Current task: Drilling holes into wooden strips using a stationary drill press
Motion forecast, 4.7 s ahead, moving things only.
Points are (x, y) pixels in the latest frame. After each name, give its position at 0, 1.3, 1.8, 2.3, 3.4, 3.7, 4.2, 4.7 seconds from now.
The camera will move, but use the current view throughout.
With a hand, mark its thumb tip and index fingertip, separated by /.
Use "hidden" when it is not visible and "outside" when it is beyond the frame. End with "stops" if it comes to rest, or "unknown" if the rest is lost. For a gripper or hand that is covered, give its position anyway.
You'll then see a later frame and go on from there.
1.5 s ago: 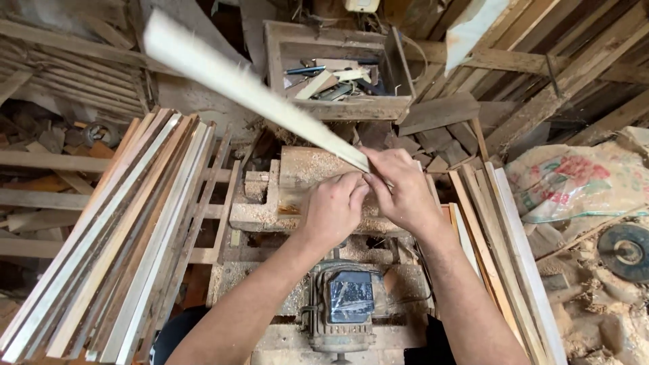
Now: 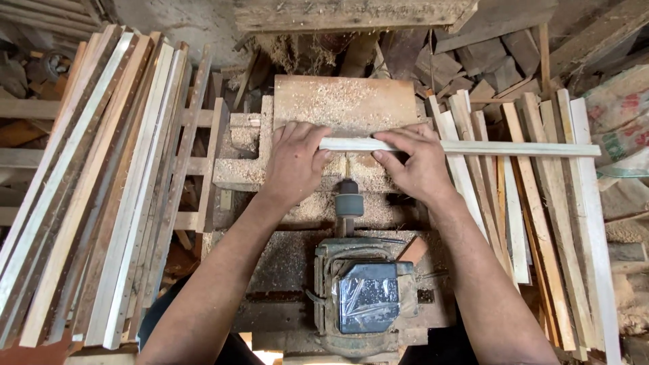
pale whitish wooden strip: (446, 148) (463, 150) (452, 152) (448, 150) (437, 151) (428, 146) (426, 146) (419, 145)
left hand: (327, 149)/(333, 134) (334, 153)/(341, 144) (325, 149)/(329, 141) (326, 151)/(329, 144) (329, 153)/(329, 147) (322, 146)/(323, 140) (329, 149)/(331, 143) (327, 147)/(325, 144)
right hand: (376, 155)/(375, 137) (368, 154)/(377, 143) (372, 151)/(382, 141) (370, 153)/(381, 142) (361, 156)/(368, 143) (377, 151)/(387, 137) (368, 150)/(379, 140) (371, 153)/(384, 136)

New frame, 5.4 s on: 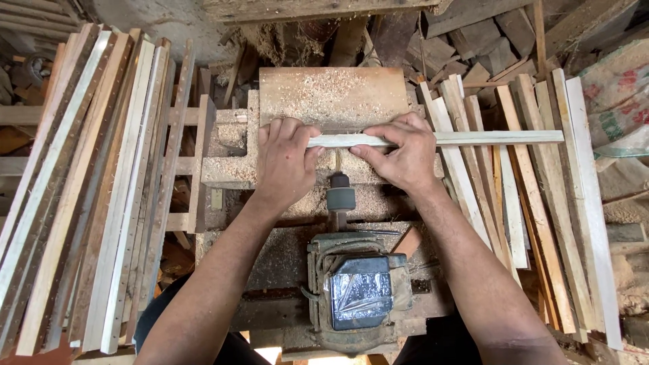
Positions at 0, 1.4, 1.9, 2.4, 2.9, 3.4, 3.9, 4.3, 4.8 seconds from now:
pale whitish wooden strip: (408, 139) (388, 129) (382, 137) (371, 134) (368, 138) (355, 135) (353, 138) (346, 138) (338, 137)
right hand: (355, 148)/(367, 135) (361, 139)/(373, 123) (356, 146)/(369, 132) (360, 141)/(370, 128) (359, 141)/(369, 130) (356, 143)/(367, 127) (355, 145)/(366, 130) stops

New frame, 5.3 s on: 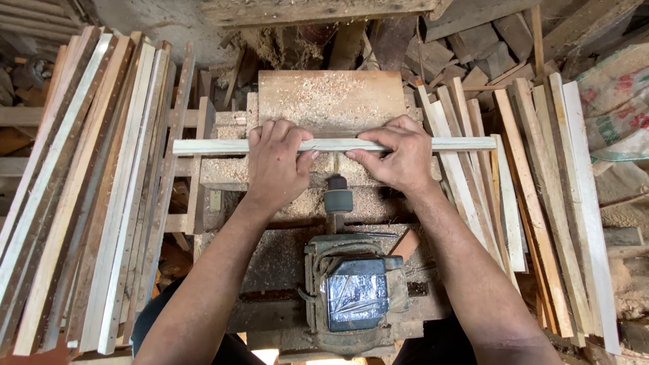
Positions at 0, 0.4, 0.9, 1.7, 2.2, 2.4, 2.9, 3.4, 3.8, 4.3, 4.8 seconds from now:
pale whitish wooden strip: (335, 145) (321, 140) (319, 142) (303, 140) (303, 145) (292, 137) (286, 141) (276, 139) (270, 140) (264, 142) (250, 142)
left hand: (313, 152)/(309, 141) (317, 145)/(313, 136) (314, 145)/(309, 139) (314, 145)/(308, 137) (312, 148)/(308, 141) (303, 142)/(298, 137) (312, 144)/(307, 137) (308, 145)/(302, 137) (313, 145)/(309, 137) stops

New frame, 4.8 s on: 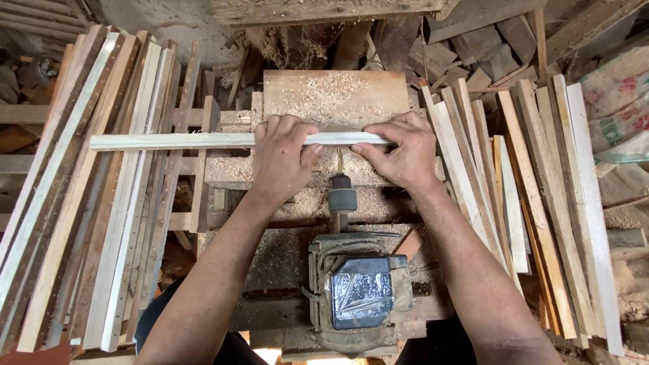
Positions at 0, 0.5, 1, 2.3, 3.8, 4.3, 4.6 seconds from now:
pale whitish wooden strip: (256, 140) (243, 139) (244, 140) (229, 145) (203, 141) (193, 147) (187, 142)
right hand: (356, 145)/(369, 133) (360, 145)/(373, 125) (357, 146)/(366, 134) (357, 149)/(365, 135) (355, 148)/(359, 133) (356, 144)/(360, 131) (356, 146)/(353, 132)

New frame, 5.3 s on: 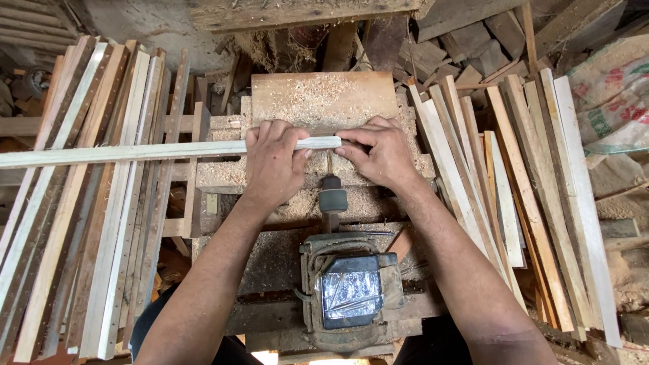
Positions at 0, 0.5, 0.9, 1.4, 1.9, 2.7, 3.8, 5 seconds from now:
pale whitish wooden strip: (167, 151) (166, 149) (161, 161) (14, 275) (35, 234) (81, 223) stops
reddish-brown wooden strip: hidden hidden hidden hidden hidden hidden (537, 198) (513, 217)
left hand: (308, 148)/(306, 140) (307, 151)/(307, 144) (236, 154)/(222, 143) (130, 201)/(106, 194) (93, 248)/(67, 250) (408, 179)/(405, 153) (511, 233)/(501, 209) (518, 238)/(506, 218)
right hand: (338, 148)/(336, 135) (340, 153)/(338, 140) (345, 137)/(345, 120) (110, 160)/(126, 167) (98, 167)/(121, 152) (449, 164)/(449, 156) (547, 223)/(538, 230) (556, 222)/(570, 221)

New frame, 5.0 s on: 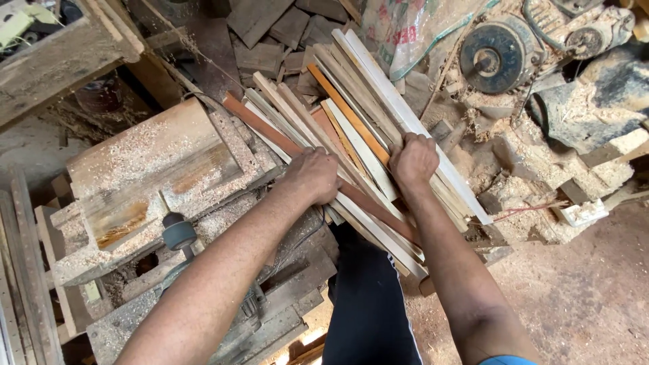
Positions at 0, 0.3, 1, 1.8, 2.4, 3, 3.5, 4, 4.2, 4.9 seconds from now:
cream wooden strip: hidden (369, 145) (334, 150) (170, 175) (172, 161) outside (152, 184) (190, 162) (211, 151) (215, 141)
reddish-brown wooden strip: (322, 170) (323, 169) (321, 169) (275, 169) stops
left hand: (339, 184)/(332, 171) (336, 180)/(331, 169) (329, 185)/(324, 171) (162, 193)/(149, 176) (108, 207)/(104, 197) (121, 188)/(121, 184) (86, 216)/(63, 200) (108, 211)/(105, 201) (127, 203)/(131, 191) (136, 203)/(135, 190)
right hand: (393, 149)/(403, 143) (383, 159)/(381, 172) (348, 178)/(356, 163) (203, 148)/(213, 162) (184, 152)/(192, 153) (25, 183)/outside (191, 180)/(173, 166) (188, 178)/(180, 162) (177, 186)/(169, 169) (150, 188)/(155, 172)

